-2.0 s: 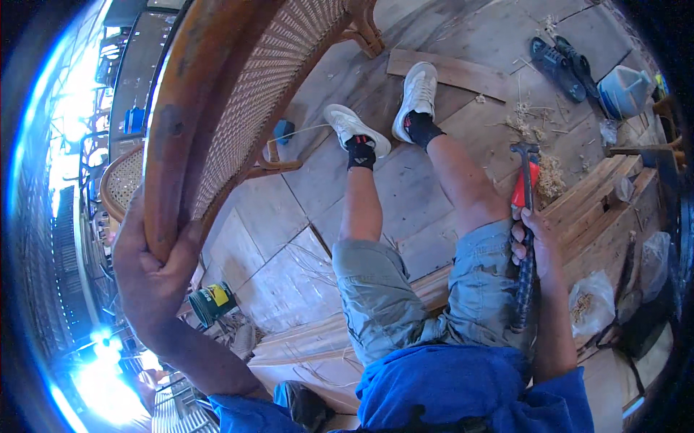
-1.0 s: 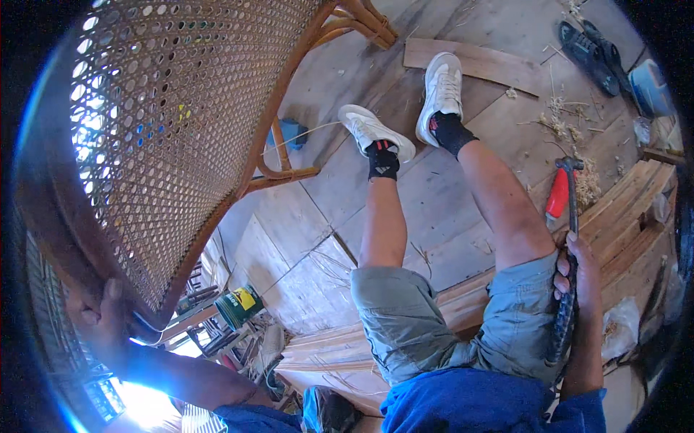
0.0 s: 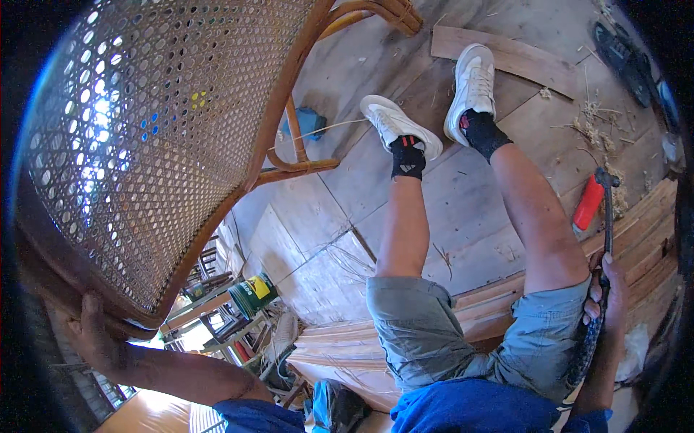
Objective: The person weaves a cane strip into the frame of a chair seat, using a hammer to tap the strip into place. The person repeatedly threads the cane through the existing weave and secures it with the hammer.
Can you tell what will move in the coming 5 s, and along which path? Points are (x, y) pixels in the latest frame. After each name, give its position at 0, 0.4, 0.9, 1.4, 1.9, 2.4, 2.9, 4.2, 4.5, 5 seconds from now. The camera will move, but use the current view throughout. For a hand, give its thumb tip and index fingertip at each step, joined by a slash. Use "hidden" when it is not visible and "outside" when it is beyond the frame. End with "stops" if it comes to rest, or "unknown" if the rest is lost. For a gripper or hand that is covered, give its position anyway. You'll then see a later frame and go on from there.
rattan bench with woven cane back: (195, 92) (208, 29) outside outside (85, 104) (70, 150) (197, 258) (527, 159) (510, 161) (509, 179)
hammer with dark grip: (604, 265) (600, 268) (596, 270) (593, 269) (601, 259) (611, 264) (624, 280) (600, 188) (551, 147) (553, 106)
left hand: (85, 294)/(66, 271) (106, 283)/(91, 252) (114, 273)/(102, 236) (114, 271)/(104, 226) (93, 250)/(99, 200) (110, 238)/(102, 178) (315, 385)/(294, 315) (484, 141)/(448, 109) (480, 139)/(441, 111) (484, 138)/(438, 116)
right hand: (611, 252)/(600, 273) (604, 252)/(591, 265) (599, 253)/(587, 264) (599, 246)/(589, 260) (604, 233)/(599, 256) (614, 228)/(610, 250) (632, 257)/(623, 271) (575, 231)/(585, 165) (535, 165)/(545, 159) (534, 103)/(552, 105)

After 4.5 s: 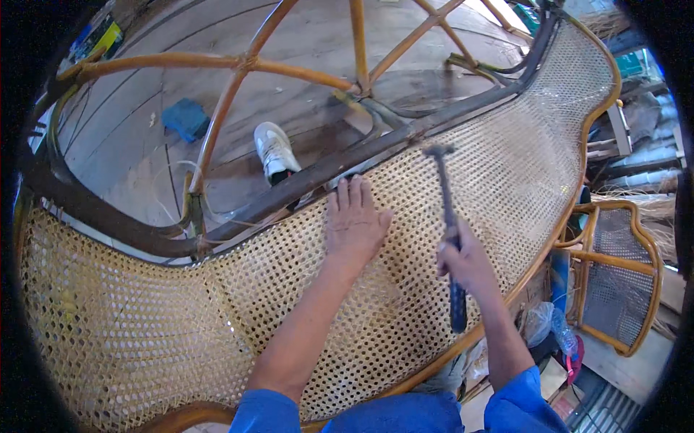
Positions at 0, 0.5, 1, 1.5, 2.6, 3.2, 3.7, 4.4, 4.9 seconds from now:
rattan bench with woven cane back: (407, 233) (405, 245) (404, 248) (405, 249) (403, 250) (402, 253) (402, 255) (393, 262) (387, 267)
hammer with dark grip: (451, 233) (450, 206) (445, 209) (444, 201) (433, 212) (430, 216) (423, 223) (407, 233) (407, 237)
left hand: (387, 212)/(363, 180) (391, 212)/(359, 184) (389, 211)/(357, 183) (389, 210)/(357, 183) (390, 211)/(358, 182) (388, 211)/(357, 182) (385, 217)/(355, 187) (379, 222)/(350, 191) (375, 229)/(349, 195)
right hand: (440, 241)/(442, 238) (439, 201)/(447, 204) (434, 197)/(444, 205) (433, 197)/(443, 202) (422, 208)/(433, 211) (420, 212)/(432, 215) (413, 219)/(425, 220) (396, 233)/(409, 233) (395, 236)/(410, 237)

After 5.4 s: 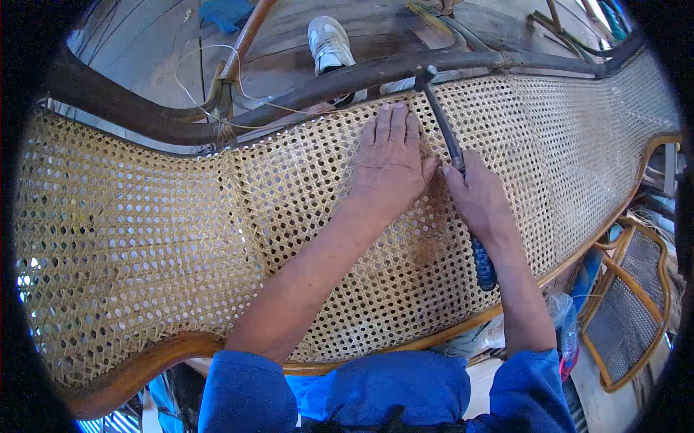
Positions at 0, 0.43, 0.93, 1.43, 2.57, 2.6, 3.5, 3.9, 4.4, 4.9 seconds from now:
rattan bench with woven cane back: (434, 206) (431, 209) (428, 213) (423, 196) (426, 185) (425, 185) (422, 188) (424, 190) stops
hammer with dark grip: (459, 170) (454, 169) (451, 167) (468, 177) (473, 149) (475, 148) (460, 164) (463, 157) (457, 158) (455, 164)
left hand: (431, 159)/(412, 115) (426, 161)/(404, 119) (417, 158)/(403, 120) (404, 57)/(377, 58) (413, 60)/(409, 92) (413, 59)/(409, 91) (415, 57)/(412, 91) (418, 58)/(415, 91) (416, 62)/(412, 94) (418, 58)/(418, 89)
right hand: (449, 166)/(462, 171) (441, 170)/(458, 173) (439, 170)/(455, 171) (458, 178)/(464, 179) (468, 176)/(474, 162) (469, 174)/(475, 159) (458, 189)/(464, 172) (458, 183)/(465, 169) (457, 185)/(463, 169) (455, 188)/(462, 175)

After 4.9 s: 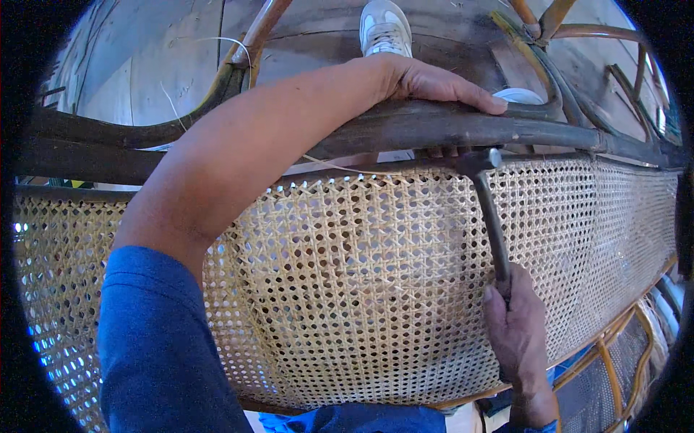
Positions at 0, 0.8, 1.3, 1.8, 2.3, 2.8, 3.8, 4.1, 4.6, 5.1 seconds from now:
rattan bench with woven cane back: (450, 268) (438, 269) (440, 269) (437, 268) (436, 269) (498, 272) (542, 317) (553, 294) (561, 275) (561, 253)
hammer with dark grip: (500, 260) (480, 269) (488, 265) (473, 266) (471, 266) (544, 376) (465, 382) hidden hidden hidden
left hand: (507, 109)/(489, 145) (478, 101)/(455, 137) (478, 100)/(453, 135) (470, 103)/(451, 144) (482, 103)/(455, 135) (432, 63)/(396, 46) (145, 378)/(144, 317) (233, 396)/(244, 372) (267, 409)/(247, 369) outside
right hand: (489, 293)/(501, 273) (471, 299)/(482, 274) (473, 300)/(485, 274) (464, 297)/(476, 274) (457, 305)/(473, 289) (528, 384)/(528, 375) (451, 399)/(458, 394) (500, 390)/(509, 382) (501, 382)/(504, 378) (503, 382)/(506, 379)

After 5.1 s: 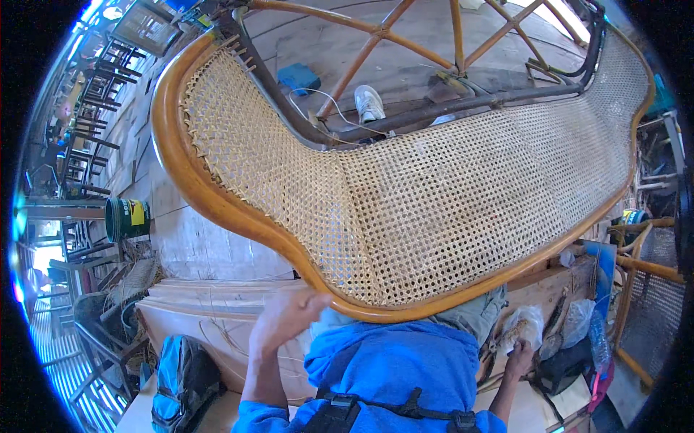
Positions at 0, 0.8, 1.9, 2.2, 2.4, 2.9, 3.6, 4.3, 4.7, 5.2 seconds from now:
dark metal scissors: (495, 374) (495, 374) (495, 374) (495, 374) (495, 374) (495, 374) (486, 378) (487, 332) (485, 330) (486, 356)
small wooden peg: hidden (466, 263) (468, 262) (454, 259) (451, 256) (460, 281) (476, 285) (482, 306) (481, 311) (484, 286)
left hand: (327, 298)/(319, 302) (458, 245)/(475, 258) (451, 246)/(462, 247) (445, 238)/(463, 250) (445, 249)/(454, 255) (460, 276)/(461, 282) (475, 291)/(475, 291) (481, 305)/(480, 307) (482, 312)/(479, 313) (484, 323)/(486, 321)
right hand: (517, 342)/(520, 339) (469, 275)/(468, 274) (471, 265)/(470, 259) (459, 271)/(464, 262) (465, 274)/(473, 265) (501, 337)/(502, 334) (489, 366)/(494, 363) (480, 320)/(484, 319) (480, 321)/(479, 317) (492, 343)/(498, 332)

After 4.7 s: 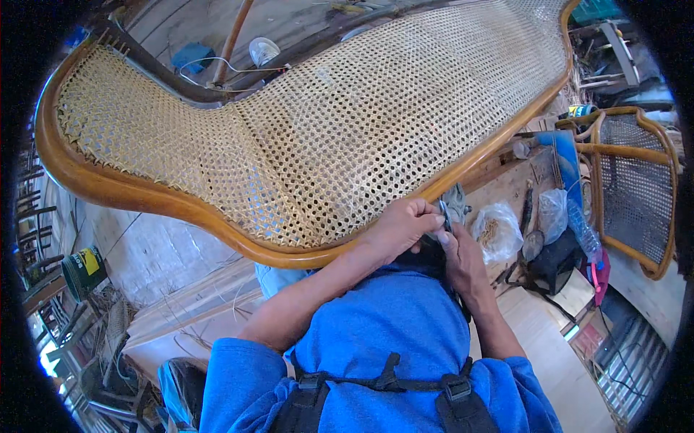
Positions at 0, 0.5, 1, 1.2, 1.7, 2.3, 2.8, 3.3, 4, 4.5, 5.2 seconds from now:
thin pale cane strip: (211, 58) (211, 58) (211, 58) (211, 58) (211, 58) (211, 58) (211, 58) (222, 48) (274, 40) (287, 31) (287, 39)
dark metal scissors: (447, 227) (467, 268) hidden hidden hidden hidden hidden hidden hidden hidden hidden
small wooden peg: (441, 219) (434, 190) (425, 158) (407, 148) (385, 132) (381, 136) (324, 64) (309, 64) (308, 64) hidden hidden
left hand: (442, 219)/(440, 223) (448, 230)/(451, 228) (421, 159)/(421, 160) (398, 147)/(394, 151) (375, 137)/(374, 138) (377, 142)/(376, 139) (277, 79)/(287, 88) (281, 66)/(286, 70) (279, 61)/(279, 66) (288, 65)/(288, 67) (289, 64)/(288, 66)
right hand: (443, 229)/(442, 228) (468, 254)/(470, 241) (437, 159)/(436, 158) (414, 148)/(414, 144) (394, 134)/(391, 128) (389, 131)/(385, 135) (323, 62)/(324, 63) (309, 63)/(308, 60) (308, 63)/(310, 58) (308, 64)/(305, 61) (313, 66)/(306, 63)

